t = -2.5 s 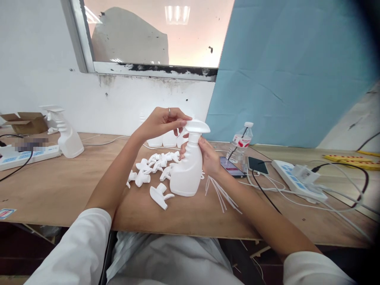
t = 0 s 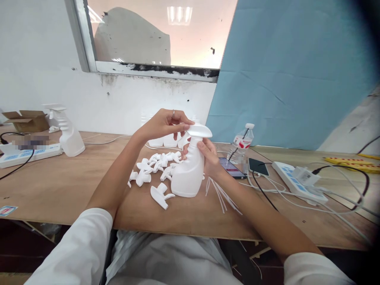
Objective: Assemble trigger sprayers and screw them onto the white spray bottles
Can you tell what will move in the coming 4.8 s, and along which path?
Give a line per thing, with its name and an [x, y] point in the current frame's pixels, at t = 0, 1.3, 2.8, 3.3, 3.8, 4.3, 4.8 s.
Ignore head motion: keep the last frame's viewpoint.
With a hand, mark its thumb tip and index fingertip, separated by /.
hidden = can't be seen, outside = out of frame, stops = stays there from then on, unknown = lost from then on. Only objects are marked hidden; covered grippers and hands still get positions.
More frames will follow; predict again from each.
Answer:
white spray bottle with trigger head: [188, 169] [192, 169] [75, 136] [73, 135] [77, 139] stops
white trigger sprayer head: [160, 196] [160, 196] [160, 196] [160, 196] [160, 196] [163, 194] [183, 190]
small white gasket ring: hidden hidden hidden hidden [201, 174] [201, 174] [192, 169]
left hand: [192, 128]/[192, 128] [169, 163]/[176, 154] [87, 141]/[75, 140] [87, 142]/[66, 136] [152, 168]/[152, 166] [160, 197]/[166, 186] [181, 196]/[182, 187]
right hand: [199, 142]/[192, 139] [188, 154]/[183, 141] [197, 164]/[192, 162] [194, 167]/[191, 169] [205, 171]/[199, 172] [203, 177]/[202, 176] [193, 169]/[190, 171]

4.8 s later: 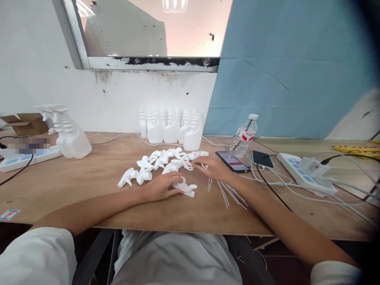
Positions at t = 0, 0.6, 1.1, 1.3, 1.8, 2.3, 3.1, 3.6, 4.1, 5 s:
thin white dip tube: hidden hidden hidden hidden hidden hidden hidden [215, 176] [217, 154] [211, 138]
small white gasket ring: [194, 165] [179, 176] [180, 180] [179, 180] hidden hidden hidden hidden hidden hidden
left hand: [183, 193]/[183, 184] [182, 192]/[179, 178] [181, 194]/[179, 184] [180, 194]/[178, 186] [180, 193]/[177, 186] [178, 191]/[177, 184] [182, 195]/[180, 186] [181, 194]/[180, 185] [180, 195]/[182, 181] [182, 195]/[185, 181]
right hand: [194, 166]/[192, 167] [188, 181]/[178, 180] [186, 200]/[179, 183] [184, 192]/[179, 184] [184, 191]/[178, 184] [183, 189]/[175, 180] [209, 167]/[220, 171] [216, 164]/[222, 169] [217, 142]/[216, 137] [189, 167]/[187, 169]

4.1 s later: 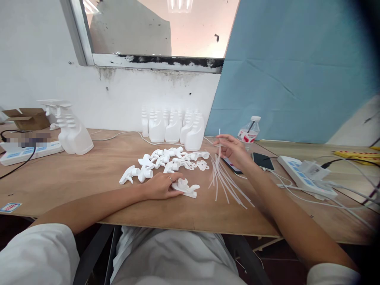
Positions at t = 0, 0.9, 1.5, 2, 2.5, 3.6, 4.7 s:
thin white dip tube: [219, 154] [214, 138] [213, 151] [219, 156] [211, 148] [202, 146] [202, 147]
right hand: [220, 142]/[218, 137] [191, 166]/[188, 168] [185, 175]/[186, 179] [182, 177]/[185, 182] [180, 177]/[185, 181] [200, 155]/[199, 159] [215, 157]/[217, 162]

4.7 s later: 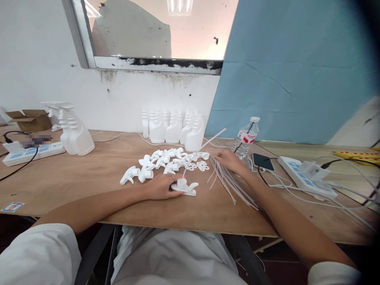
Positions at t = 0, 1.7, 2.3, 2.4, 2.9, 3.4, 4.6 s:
white plastic bottle: [194, 137] [194, 137] [194, 137] [195, 137] [192, 133] [182, 128] [195, 170]
white trigger sprayer head: [185, 188] [188, 177] [243, 97] [267, 82] [317, 62] [344, 50] [207, 126]
thin white dip tube: [201, 147] [216, 161] [230, 135] [233, 130] [246, 100] [249, 96] hidden
left hand: [182, 194]/[185, 182] [186, 182]/[188, 166] [200, 125]/[197, 117] [198, 130]/[193, 121] [191, 136]/[191, 127] [180, 133]/[182, 124] unknown
right hand: [215, 158]/[217, 163] [226, 183]/[208, 176] [236, 110]/[247, 105] [249, 99]/[267, 91] [284, 82]/[319, 68] [296, 75]/[341, 58] [210, 134]/[202, 132]

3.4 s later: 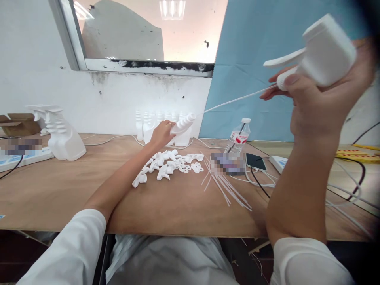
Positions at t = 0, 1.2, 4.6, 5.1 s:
white plastic bottle: [175, 131] [186, 173] [175, 183] [175, 177]
white trigger sprayer head: [324, 54] [198, 128] hidden [183, 131]
right hand: [280, 78]/[321, 61] [201, 136]/[193, 134] [179, 137]/[167, 150] [181, 139]/[176, 136]

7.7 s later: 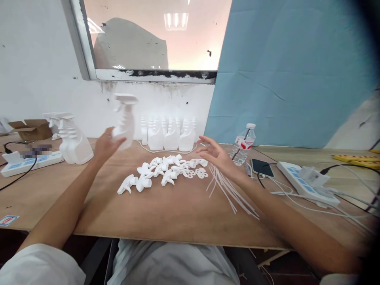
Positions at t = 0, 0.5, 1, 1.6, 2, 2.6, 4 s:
white plastic bottle: [123, 131] [87, 146] [87, 149] stops
white trigger sprayer head: [126, 100] [78, 118] [75, 119] stops
white trigger sprayer head: [168, 177] [168, 177] [168, 177] [168, 177] [172, 177] [180, 191] [178, 192]
small white gasket ring: hidden hidden hidden [198, 173] [197, 170] [181, 180] [180, 186]
left hand: [127, 138]/[118, 127] [96, 148]/[79, 143] [98, 143]/[84, 137] [169, 191]/[176, 176] [168, 185]/[169, 186] [175, 192]/[174, 192] [176, 201]/[181, 189]
right hand: [200, 154]/[199, 138] [203, 166]/[196, 163] [201, 167]/[196, 166] [199, 175]/[195, 174] [197, 170]/[196, 168] [183, 188]/[179, 177] [183, 198]/[181, 190]

